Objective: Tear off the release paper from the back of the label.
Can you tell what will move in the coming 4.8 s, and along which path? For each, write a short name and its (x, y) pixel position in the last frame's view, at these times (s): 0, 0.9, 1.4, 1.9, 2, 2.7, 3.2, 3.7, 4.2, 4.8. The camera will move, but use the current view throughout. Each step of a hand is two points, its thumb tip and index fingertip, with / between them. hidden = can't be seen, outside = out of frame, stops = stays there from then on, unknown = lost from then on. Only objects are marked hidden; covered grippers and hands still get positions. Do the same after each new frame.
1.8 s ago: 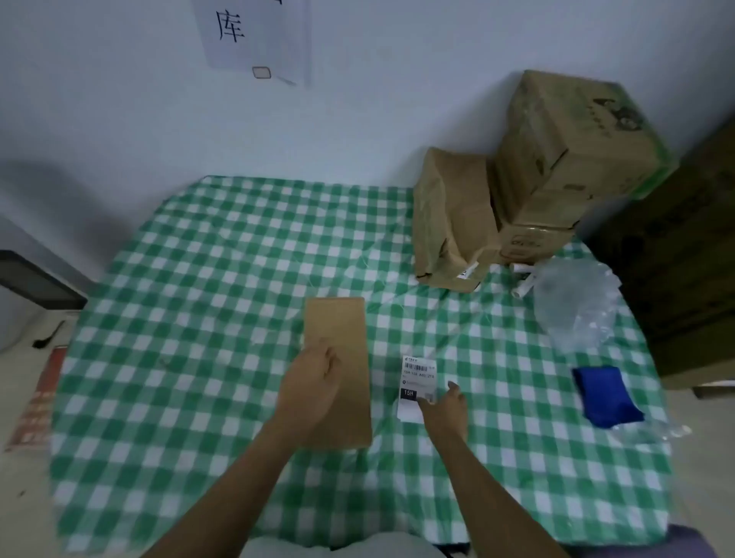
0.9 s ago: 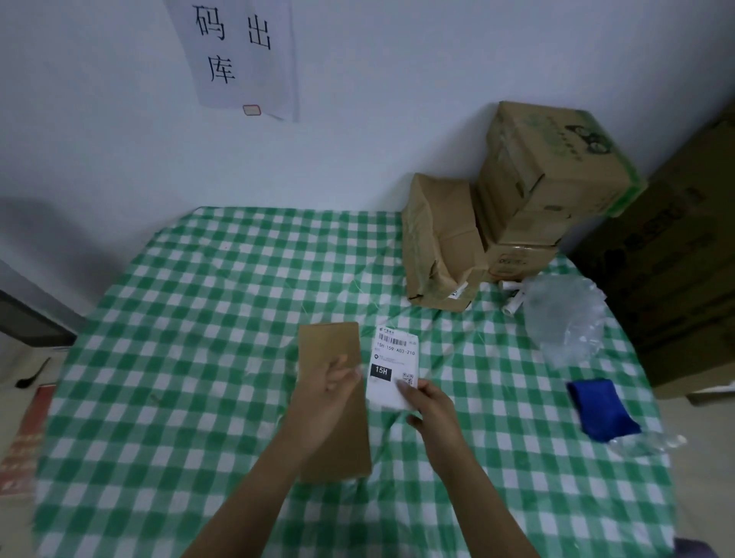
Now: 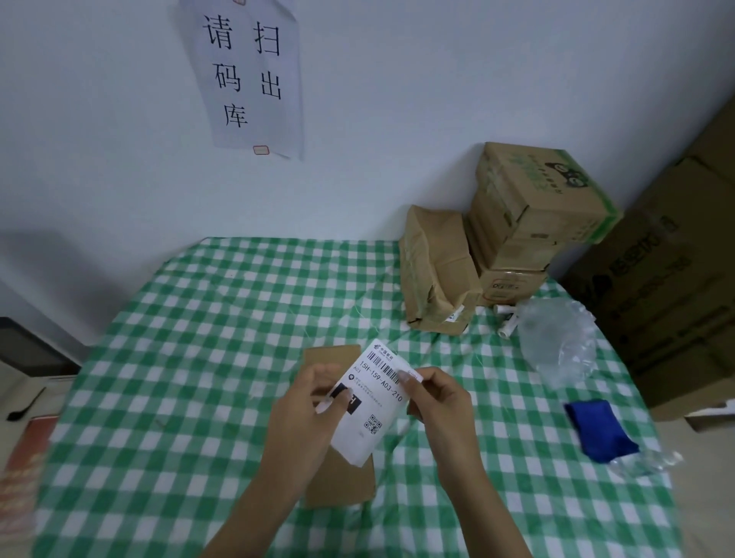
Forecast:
white printed shipping label: (370, 400) (364, 390) (361, 393) (356, 389) (361, 386) (369, 386) (368, 386) (362, 409) (361, 397) (363, 406)
translucent release paper: hidden hidden hidden hidden hidden hidden (377, 389) (369, 415) (373, 406) (379, 412)
left hand: (351, 389)/(342, 369) (369, 392)/(377, 365) (373, 386)/(383, 368) (377, 380)/(382, 372) (372, 377)/(378, 374) (365, 374)/(375, 377) (361, 369)/(375, 379) (382, 384)/(375, 392) (362, 372)/(366, 388) (367, 376)/(375, 388)
right hand: (402, 375)/(403, 389) (396, 372)/(369, 385) (389, 380)/(377, 388) (380, 378)/(372, 388) (381, 378)/(372, 387) (378, 378)/(373, 398) (383, 380)/(390, 406) (363, 407)/(374, 416) (365, 405)/(389, 424) (372, 392)/(390, 411)

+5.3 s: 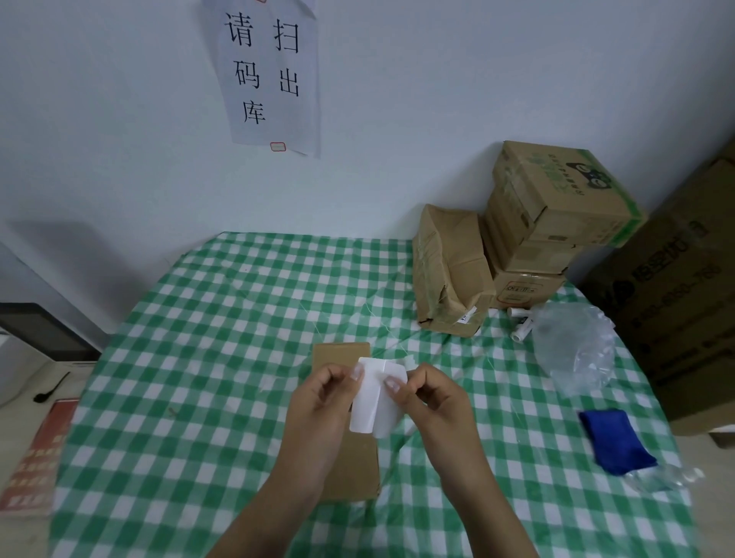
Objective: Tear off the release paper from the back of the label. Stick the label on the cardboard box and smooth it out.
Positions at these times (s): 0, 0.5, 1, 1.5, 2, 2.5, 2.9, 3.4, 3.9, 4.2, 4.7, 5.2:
white printed shipping label: (367, 395) (369, 384) (362, 382) (355, 376) (354, 373) (352, 369) (346, 370) (349, 374) (350, 379) (351, 387) (289, 376) (313, 395)
translucent release paper: (389, 403) (392, 399) (391, 389) (391, 382) (390, 380) (395, 380) (398, 380) (407, 383) (413, 392) (416, 403) (430, 445) (443, 460)
left hand: (359, 366)/(368, 383) (385, 381)/(389, 384) (363, 367)/(359, 397) (355, 363)/(356, 389) (350, 360)/(352, 382) (343, 356)/(345, 380) (333, 354)/(332, 378) (333, 358)/(333, 378) (330, 360)/(328, 382) (329, 370)/(329, 393) (279, 358)/(282, 377) (306, 378)/(308, 399)
right hand: (390, 382)/(408, 410) (395, 378)/(405, 406) (395, 373)/(410, 402) (400, 372)/(404, 394) (375, 388)/(376, 376) (388, 384)/(388, 377) (397, 382)/(394, 373) (410, 388)/(415, 394) (422, 393)/(438, 403) (424, 406)/(442, 419) (447, 449)/(456, 451) (450, 442)/(482, 436)

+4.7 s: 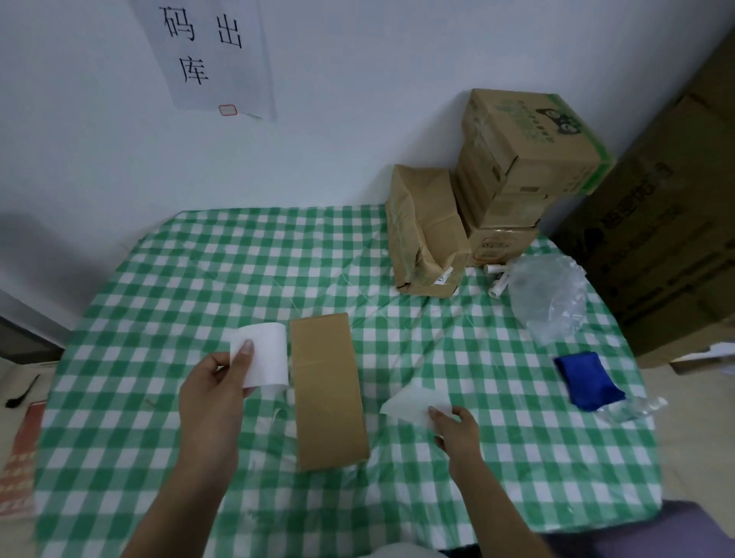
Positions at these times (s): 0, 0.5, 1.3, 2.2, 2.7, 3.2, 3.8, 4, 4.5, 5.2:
white printed shipping label: (261, 358) (289, 374) (301, 376) (324, 387) (321, 416) (325, 387) stops
left hand: (247, 341)/(253, 359) (280, 358)/(284, 379) (288, 365)/(300, 360) (287, 385)/(288, 382) (310, 427)/(284, 427) (315, 389)/(294, 392) (318, 383)/(298, 386) stops
right hand: (431, 409)/(441, 410) (434, 403)/(465, 393) (304, 400)/(320, 384) (339, 378)/(348, 383) (332, 408)/(343, 409) (330, 379)/(346, 379) (327, 375)/(343, 370) (327, 377)/(344, 371) (326, 380)/(343, 372) (323, 382)/(342, 372)

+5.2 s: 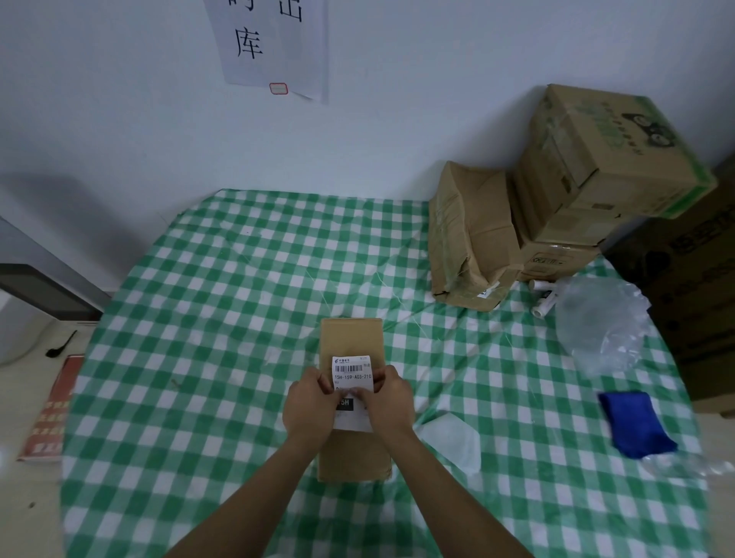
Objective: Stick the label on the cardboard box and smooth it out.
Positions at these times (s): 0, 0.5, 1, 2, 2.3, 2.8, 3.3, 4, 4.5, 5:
left hand: (342, 390)/(327, 392) (341, 388)/(327, 391) (354, 376)/(333, 376) (356, 384)/(333, 387) (359, 379)/(335, 387) (359, 408)/(337, 381) (366, 407)/(337, 376) (364, 422)/(341, 377) (362, 433)/(344, 382) (358, 437)/(341, 377)
right hand: (350, 389)/(370, 381) (350, 388)/(372, 379) (353, 389)/(379, 376) (351, 411)/(379, 376) stops

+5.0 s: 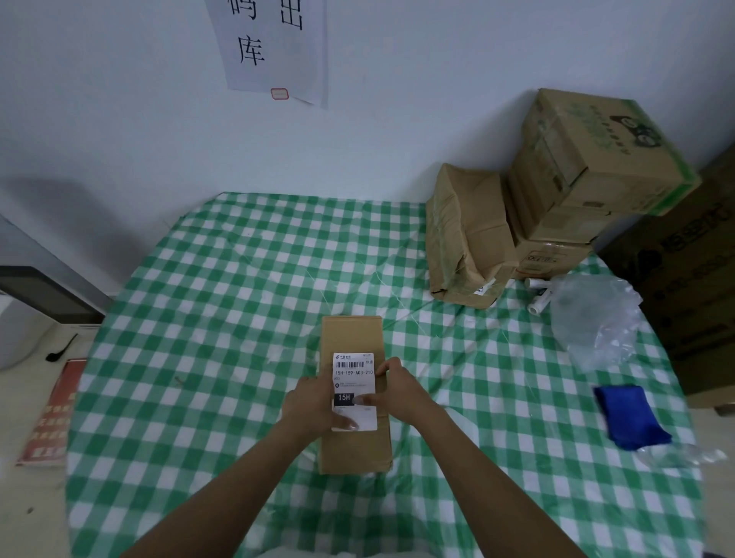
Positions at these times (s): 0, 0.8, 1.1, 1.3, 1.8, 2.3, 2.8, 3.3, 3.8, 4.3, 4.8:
left hand: (359, 429)/(342, 372) (354, 432)/(338, 373) (353, 432)/(338, 376) (353, 433)/(339, 379) (352, 431)/(338, 377) (352, 432)/(338, 378) (362, 434)/(331, 379) (354, 423)/(339, 375) (362, 394)/(347, 348) (366, 394)/(335, 344) (365, 395)/(328, 346)
right hand: (354, 403)/(378, 374) (352, 372)/(383, 369) (352, 365)/(384, 366) (353, 361)/(383, 367) (346, 353)/(380, 371) (353, 351)/(380, 373) (343, 366)/(379, 372) (346, 366)/(378, 374) (357, 356)/(383, 369) (363, 351)/(383, 370) (373, 346)/(383, 368)

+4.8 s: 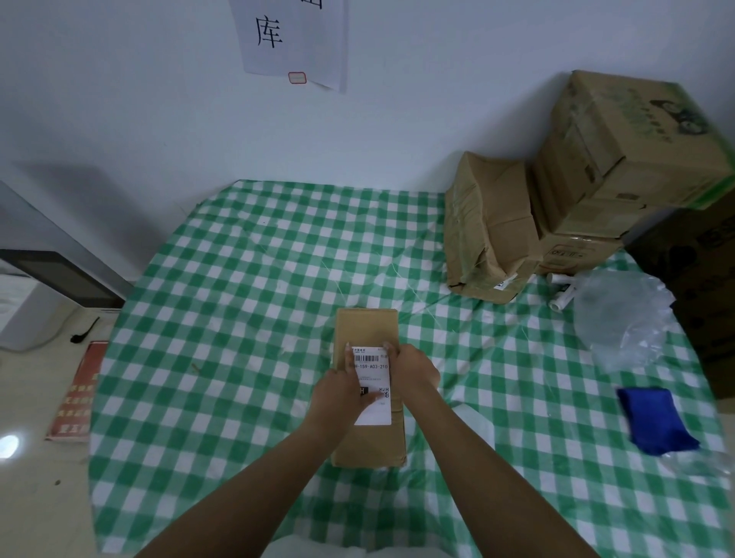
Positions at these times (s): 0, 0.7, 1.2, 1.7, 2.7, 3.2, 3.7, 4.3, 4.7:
left hand: (380, 389)/(343, 339) (377, 390)/(346, 346) (374, 391)/(340, 349) (372, 391)/(347, 351) (365, 429)/(342, 391) (368, 405)/(343, 366) (359, 419)/(336, 399) (357, 428)/(339, 405) (354, 429)/(334, 406)
right hand: (388, 340)/(398, 362) (378, 349)/(388, 365) (387, 347)/(391, 363) (375, 357)/(397, 370) (376, 365)/(398, 373) (384, 364)/(399, 374) (382, 372)/(398, 377) (375, 381)/(397, 378) (383, 380)/(397, 378)

